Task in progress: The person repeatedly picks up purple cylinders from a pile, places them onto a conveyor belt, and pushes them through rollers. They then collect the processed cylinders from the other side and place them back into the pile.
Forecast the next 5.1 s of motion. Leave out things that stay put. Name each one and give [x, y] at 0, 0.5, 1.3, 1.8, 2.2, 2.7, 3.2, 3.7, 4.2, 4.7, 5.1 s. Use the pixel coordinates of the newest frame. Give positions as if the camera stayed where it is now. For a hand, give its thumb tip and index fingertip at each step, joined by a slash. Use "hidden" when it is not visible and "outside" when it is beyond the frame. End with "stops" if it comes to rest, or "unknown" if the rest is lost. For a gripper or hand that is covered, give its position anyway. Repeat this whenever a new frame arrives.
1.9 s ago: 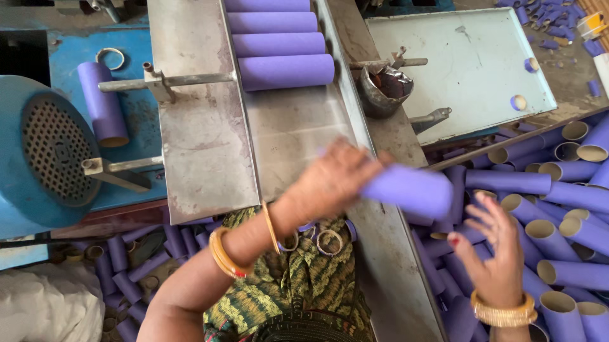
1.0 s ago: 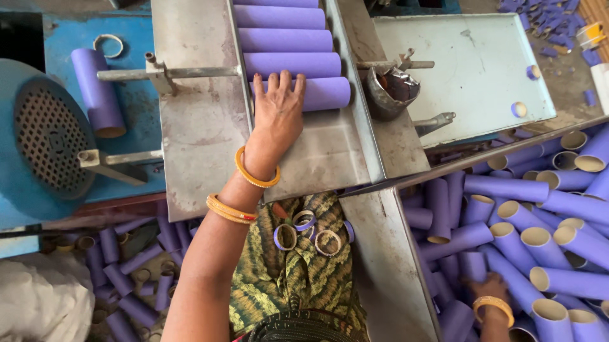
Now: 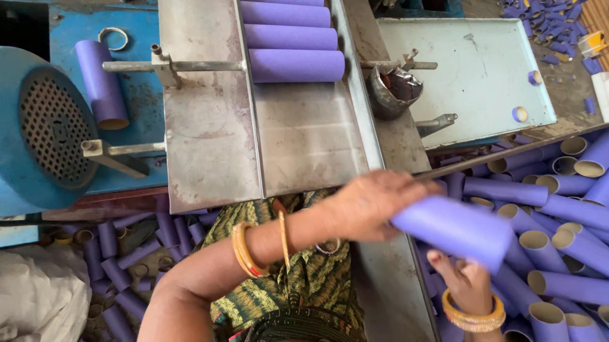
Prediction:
purple cardboard tube: [452, 231] [308, 92] [302, 84] [301, 52] [301, 52] [301, 52] [301, 52] [301, 52] hidden hidden hidden
purple cardboard tube: hidden hidden [481, 271] [455, 264] [312, 87] [307, 77] [298, 48] [298, 48] [298, 48] [298, 48] hidden
purple cardboard tube: hidden hidden hidden hidden hidden [446, 293] [483, 243] [318, 91] [306, 79] [323, 41] [323, 41]
purple cardboard tube: hidden hidden hidden hidden hidden hidden hidden hidden hidden [491, 217] [417, 156]
left hand: [402, 229]/[441, 189] [296, 107]/[305, 74] [317, 125]/[323, 82] [417, 251]/[471, 242] [292, 104]/[310, 64] [304, 100]/[314, 67] [395, 252]/[443, 190] [296, 107]/[309, 68] [294, 99]/[303, 63] [344, 163]/[357, 104] [368, 171]/[398, 128]
right hand: [427, 247]/[439, 226] [425, 288]/[439, 275] [479, 273]/[505, 261] [483, 306]/[526, 269] [442, 310]/[464, 292] [434, 299]/[457, 275] [486, 272]/[552, 254] [415, 261]/[418, 240] [408, 245]/[416, 236] [502, 240]/[520, 232] [453, 214]/[473, 189]

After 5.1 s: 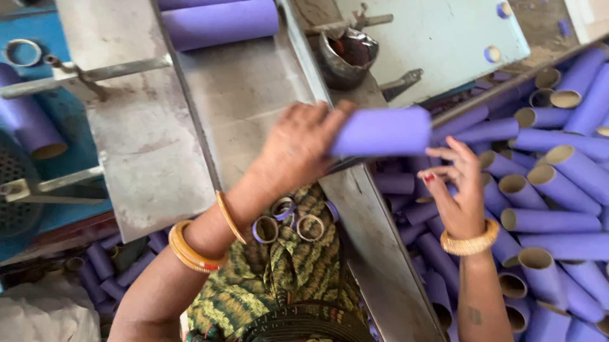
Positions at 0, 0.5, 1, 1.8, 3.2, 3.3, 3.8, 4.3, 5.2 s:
purple cardboard tube: [371, 133] [227, 54] outside stops
purple cardboard tube: [414, 173] [418, 171] [531, 150] [237, 61] [150, 29] stops
purple cardboard tube: hidden hidden hidden [396, 189] [238, 92] [236, 86] [236, 83] [191, 38] [191, 38]
purple cardboard tube: hidden hidden hidden hidden hidden hidden hidden [490, 203] [238, 65]
left hand: [331, 153]/[352, 102] [229, 75]/[230, 33] [319, 132]/[315, 58] [233, 83]/[235, 37] [243, 108]/[253, 60] [241, 104]/[246, 58] [253, 106]/[245, 61] [294, 131]/[290, 79] [219, 84]/[222, 40]
right hand: [429, 180]/[446, 151] [411, 200]/[432, 168] [549, 188]/[557, 186] [397, 196]/[407, 178] [442, 216]/[460, 198] [442, 225]/[463, 209] [405, 239]/[415, 213] [466, 207]/[489, 202] [389, 206]/[422, 188]

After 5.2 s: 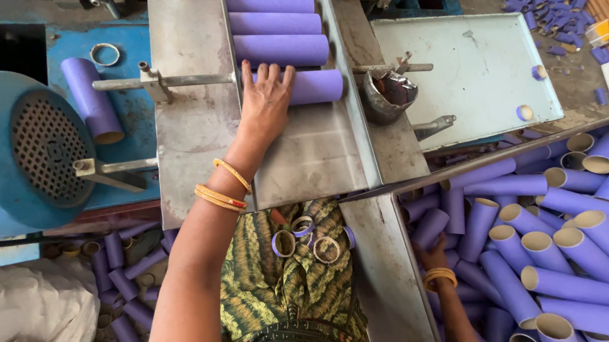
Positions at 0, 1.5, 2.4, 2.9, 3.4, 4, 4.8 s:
purple cardboard tube: [293, 87] [291, 39] [291, 39] [291, 39] hidden hidden hidden
purple cardboard tube: [430, 229] [295, 86] [262, 26] stops
purple cardboard tube: hidden hidden [547, 173] [292, 90] [319, 93] [337, 85] [332, 63]
left hand: [277, 101]/[287, 66] [291, 102]/[297, 67] [360, 174]/[381, 131] [233, 107]/[231, 74] [253, 109]/[246, 80] [265, 111]/[257, 80] [281, 104]/[271, 65]
right hand: [410, 239]/[445, 228] [460, 261]/[484, 248] [570, 302]/[599, 302] outside [434, 239]/[451, 222] [503, 228]/[523, 208] [533, 257]/[538, 248]

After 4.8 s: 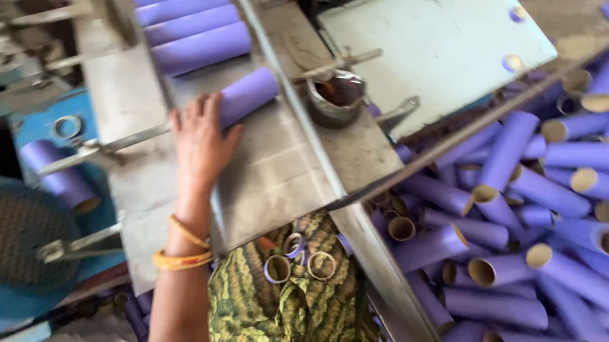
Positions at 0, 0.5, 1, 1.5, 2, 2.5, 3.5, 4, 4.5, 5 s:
purple cardboard tube: [233, 103] [149, 123] [29, 98] stops
purple cardboard tube: hidden [577, 168] [255, 166] [245, 134] [229, 121] [209, 94] outside stops
purple cardboard tube: hidden [564, 111] [239, 137] [214, 110] [184, 84] [191, 70] [28, 82] stops
purple cardboard tube: hidden hidden hidden hidden hidden hidden [331, 317] [214, 133] outside outside
purple cardboard tube: hidden hidden hidden hidden hidden hidden [422, 195] [421, 193] [204, 316] [189, 118]
left hand: [240, 128]/[216, 93] [242, 117]/[217, 87] [194, 97]/[208, 85] [241, 125]/[207, 85] [250, 130]/[220, 87] [217, 104]/[219, 75] [364, 244]/[372, 187] [222, 141]/[213, 102] [341, 245]/[364, 170] [233, 128]/[231, 91]
right hand: [559, 217]/[564, 205] [507, 176]/[494, 143] [308, 127]/[299, 104] [302, 100]/[292, 69] [485, 203]/[498, 188] [497, 221]/[494, 218] [524, 205]/[531, 194] [523, 204]/[529, 195] [426, 243]/[429, 218] [433, 229]/[444, 207]

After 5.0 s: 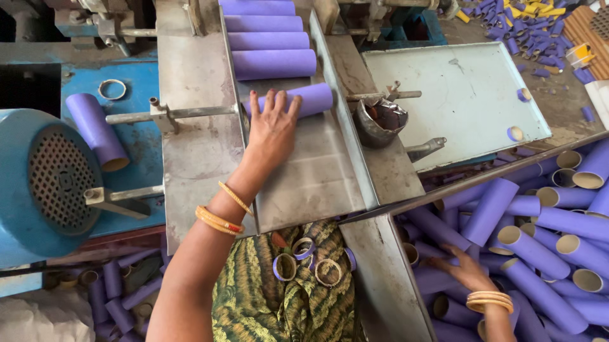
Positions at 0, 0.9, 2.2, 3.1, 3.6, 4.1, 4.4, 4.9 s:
purple cardboard tube: [288, 103] [268, 49] [268, 49] [268, 49] [268, 49] [268, 49] [268, 49] hidden
purple cardboard tube: [433, 256] [347, 135] [257, 37] stops
purple cardboard tube: [489, 212] [489, 212] [522, 191] [291, 115] [276, 92] [247, 62] stops
purple cardboard tube: hidden hidden hidden hidden hidden [516, 240] [375, 215] [285, 118]
left hand: [286, 126]/[296, 94] [326, 153]/[344, 113] [298, 136]/[302, 103] [286, 131]/[292, 95] [291, 127]/[294, 95] [368, 220]/[390, 167] [383, 229]/[408, 183] [293, 132]/[302, 102]
right hand: [433, 260]/[444, 243] [484, 218]/[520, 203] [490, 197]/[508, 194] [468, 191]/[483, 185] [406, 237]/[421, 216] [499, 242]/[535, 215] [418, 234]/[438, 201] [407, 270]/[407, 247]

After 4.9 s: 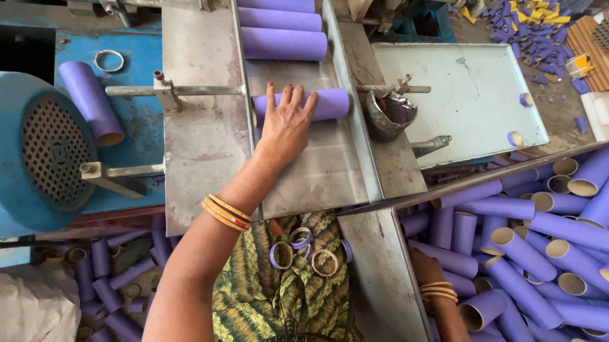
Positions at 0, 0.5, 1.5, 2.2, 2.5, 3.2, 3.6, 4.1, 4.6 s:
purple cardboard tube: [301, 105] [267, 27] [267, 27] [267, 27] [267, 27] [267, 27] hidden hidden hidden
purple cardboard tube: hidden [459, 239] [301, 116] [280, 78] [280, 78] [280, 78] [280, 78] hidden hidden
purple cardboard tube: hidden hidden [427, 221] [501, 249] [357, 159] [301, 119] [284, 87] [291, 61] hidden
purple cardboard tube: hidden hidden hidden hidden hidden hidden [474, 235] [378, 188] [295, 106]
left hand: [299, 122]/[310, 92] [325, 153]/[337, 115] [296, 133]/[309, 98] [409, 268]/[439, 196] [346, 185]/[356, 137] [293, 136]/[303, 102] [321, 148]/[324, 108] [363, 194]/[391, 171] [290, 132]/[299, 92]
right hand: [399, 267]/[400, 244] [455, 242]/[476, 223] [413, 227]/[439, 217] [477, 251]/[482, 214] [423, 228]/[435, 211] [391, 263]/[394, 244] [475, 239]/[497, 220] [462, 233]/[493, 205] [408, 248]/[407, 230]

